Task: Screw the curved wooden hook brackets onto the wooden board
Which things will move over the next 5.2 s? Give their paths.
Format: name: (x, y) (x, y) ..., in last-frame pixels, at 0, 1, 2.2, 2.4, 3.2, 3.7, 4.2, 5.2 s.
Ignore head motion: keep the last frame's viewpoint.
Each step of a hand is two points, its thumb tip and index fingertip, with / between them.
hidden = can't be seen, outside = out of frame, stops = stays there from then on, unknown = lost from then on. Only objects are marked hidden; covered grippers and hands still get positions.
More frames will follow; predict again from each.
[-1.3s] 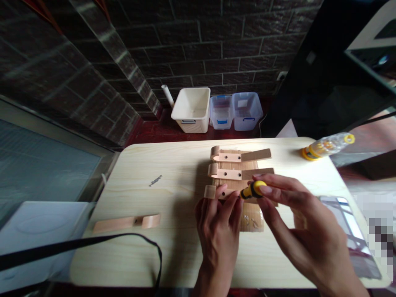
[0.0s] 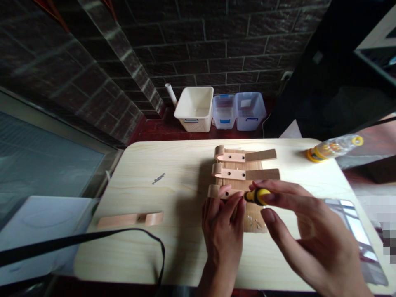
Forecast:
right hand: (264, 220)/(264, 202) (270, 211)/(266, 196) (265, 206)/(262, 201) (265, 209)/(264, 200) (265, 219)/(262, 210) (264, 218)/(263, 212) (261, 214)/(257, 211) (262, 221)/(257, 213)

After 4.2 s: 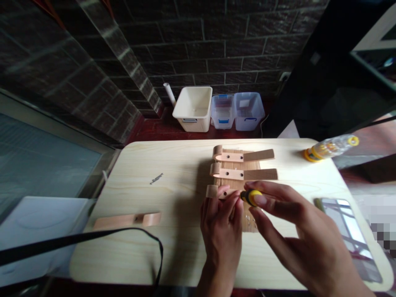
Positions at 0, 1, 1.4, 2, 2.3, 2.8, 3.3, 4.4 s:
right hand: (258, 214)/(254, 211) (259, 220)/(255, 213) (264, 215)/(261, 213) (260, 216)/(255, 216) (263, 216)/(260, 217) (261, 211)/(261, 218) (262, 211)/(262, 216) (265, 212)/(260, 206)

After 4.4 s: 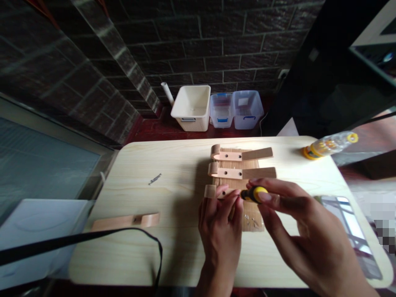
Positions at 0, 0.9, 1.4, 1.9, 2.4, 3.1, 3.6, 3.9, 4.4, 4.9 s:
right hand: (263, 212)/(258, 207) (265, 211)/(261, 206) (265, 212)/(261, 211) (264, 215)/(261, 212) (261, 217)/(260, 208) (265, 217)/(262, 214) (263, 215)/(261, 215) (263, 213)/(260, 212) stops

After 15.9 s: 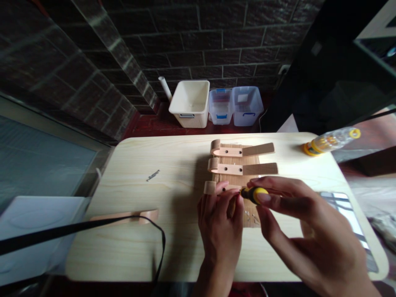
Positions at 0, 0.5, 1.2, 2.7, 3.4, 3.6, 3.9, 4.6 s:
yellow and black screwdriver: (255, 195) (255, 193) (255, 194) (264, 204) (258, 197) (259, 194) (254, 192) (250, 201)
right hand: (260, 216)/(258, 212) (261, 214)/(260, 208) (265, 210)/(259, 201) (275, 218)/(265, 205) (269, 214)/(262, 205) (271, 210)/(267, 198) (266, 208)/(265, 194) (262, 219)/(255, 201)

